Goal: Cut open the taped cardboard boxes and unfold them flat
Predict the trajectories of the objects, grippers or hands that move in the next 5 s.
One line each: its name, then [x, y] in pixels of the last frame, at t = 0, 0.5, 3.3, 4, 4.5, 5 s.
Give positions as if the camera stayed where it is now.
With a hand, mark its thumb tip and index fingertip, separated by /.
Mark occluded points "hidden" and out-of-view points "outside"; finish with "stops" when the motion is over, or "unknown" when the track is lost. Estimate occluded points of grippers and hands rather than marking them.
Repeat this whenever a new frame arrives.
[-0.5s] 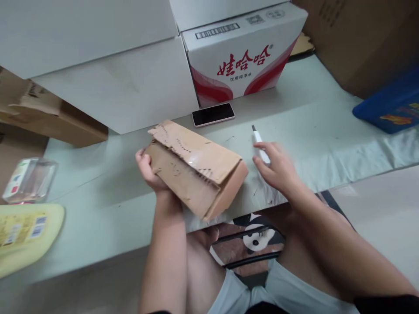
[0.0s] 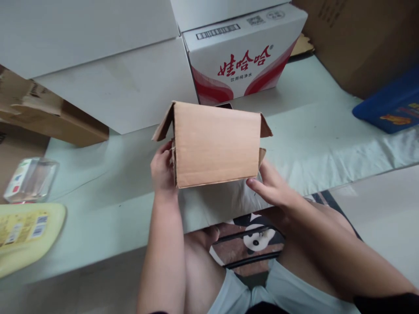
small brown cardboard box: [216, 145] [211, 166] [205, 155] [313, 14] hidden hidden
right hand: [244, 181]/[238, 149] [251, 185]/[246, 154] [249, 171]/[248, 175] [298, 100]/[295, 101] [172, 164]/[170, 163] [53, 145]/[43, 137]

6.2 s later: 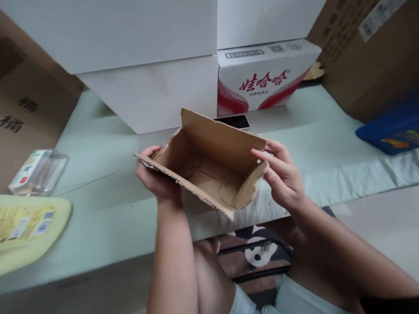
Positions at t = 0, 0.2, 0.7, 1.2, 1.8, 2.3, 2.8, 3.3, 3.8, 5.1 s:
small brown cardboard box: [206, 166] [226, 159] [239, 170] [225, 137] [249, 149] [225, 179] [224, 163] [223, 164] [222, 163] [229, 169]
white utility knife: [266, 163] [266, 163] [266, 163] hidden hidden [270, 159] [276, 147] [352, 161] [334, 167] [377, 178]
left hand: [142, 152]/[161, 152] [175, 149]/[186, 154] [204, 150]/[211, 144] [170, 149]/[184, 143] [209, 146]/[207, 147] [203, 154]/[208, 151] [200, 156]/[203, 145] [192, 154]/[188, 147] [196, 149]/[196, 142] [200, 146]/[194, 151]
right hand: [261, 169]/[248, 155] [271, 165]/[286, 135] [288, 173]/[271, 170] [275, 176]/[257, 155] [283, 165]/[272, 156] [262, 171]/[260, 158] [285, 159]/[276, 154] [364, 168]/[350, 171] [348, 165]/[341, 171] [414, 185]/[384, 193]

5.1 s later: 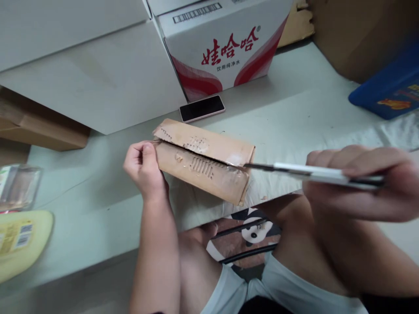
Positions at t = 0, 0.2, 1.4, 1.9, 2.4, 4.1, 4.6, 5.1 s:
small brown cardboard box: [203, 161] [191, 157] [154, 201] [190, 157] [185, 153] [172, 146] [211, 128] hidden
white utility knife: [314, 174] [300, 143] [237, 161] stops
left hand: [149, 145]/[148, 150] [135, 145]/[133, 153] unknown
right hand: [370, 175]/[338, 185] [386, 132]/[316, 144] [220, 220]/[197, 179] [229, 170]/[237, 167] [232, 164]/[238, 163] [241, 155]/[241, 152] [252, 159]/[255, 155] unknown

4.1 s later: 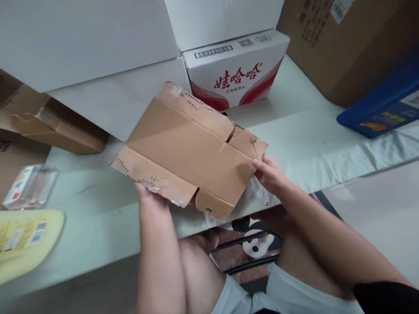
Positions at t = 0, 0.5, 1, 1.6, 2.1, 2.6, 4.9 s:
small brown cardboard box: [190, 152] [223, 139] hidden hidden hidden hidden hidden
small brown cardboard box: [60, 122] [60, 122] [60, 122] [60, 122] [60, 122] [63, 129] [213, 163]
left hand: [134, 162]/[149, 149] [115, 173]/[134, 166] [120, 171]/[135, 169] [108, 172]/[120, 180] [92, 188]/[98, 192] [90, 195]/[90, 197] [189, 162]/[190, 163]
right hand: [249, 162]/[247, 160] [259, 165]/[261, 163] unknown

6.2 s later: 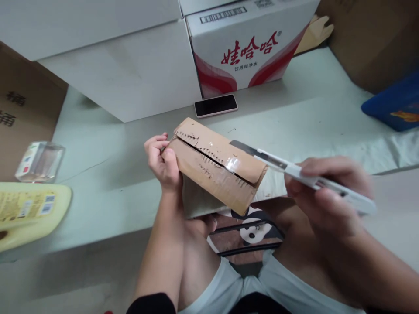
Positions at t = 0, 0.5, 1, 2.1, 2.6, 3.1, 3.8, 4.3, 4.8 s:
small brown cardboard box: [216, 166] [215, 164] [213, 164] [194, 182] [195, 181] [226, 131] [218, 128] [223, 142] [202, 143]
white utility knife: [301, 175] [277, 191] [323, 184] [260, 145] stops
left hand: [169, 150]/[170, 148] [171, 148]/[171, 146] [170, 148]/[167, 144] [148, 143]/[160, 148] unknown
right hand: [311, 187]/[304, 173] [279, 197]/[268, 203] [324, 180]/[311, 186] [248, 171]/[244, 171] [257, 204]/[229, 145] [248, 172]/[255, 132] [251, 160]/[252, 134] [275, 142]/[270, 143] [276, 131]/[281, 124]

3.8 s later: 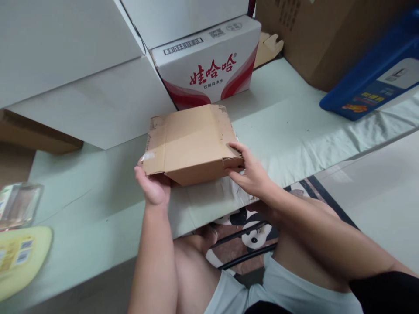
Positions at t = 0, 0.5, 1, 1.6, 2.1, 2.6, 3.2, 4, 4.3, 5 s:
small brown cardboard box: [193, 145] [199, 157] [183, 159] [228, 128] [324, 29] hidden hidden hidden hidden hidden
small brown cardboard box: [36, 135] [36, 135] [36, 135] [36, 135] [36, 135] [36, 135] [36, 135] outside outside [96, 194]
white utility knife: [240, 152] [240, 152] [240, 152] [240, 152] [240, 152] [240, 152] [216, 150] outside [24, 177] [223, 166]
right hand: [229, 170]/[227, 145] [245, 150]/[242, 152] [245, 141]/[250, 133] [270, 154]/[272, 155] [316, 89]/[318, 90] [249, 147]/[246, 143] [224, 161]/[225, 159] outside unknown

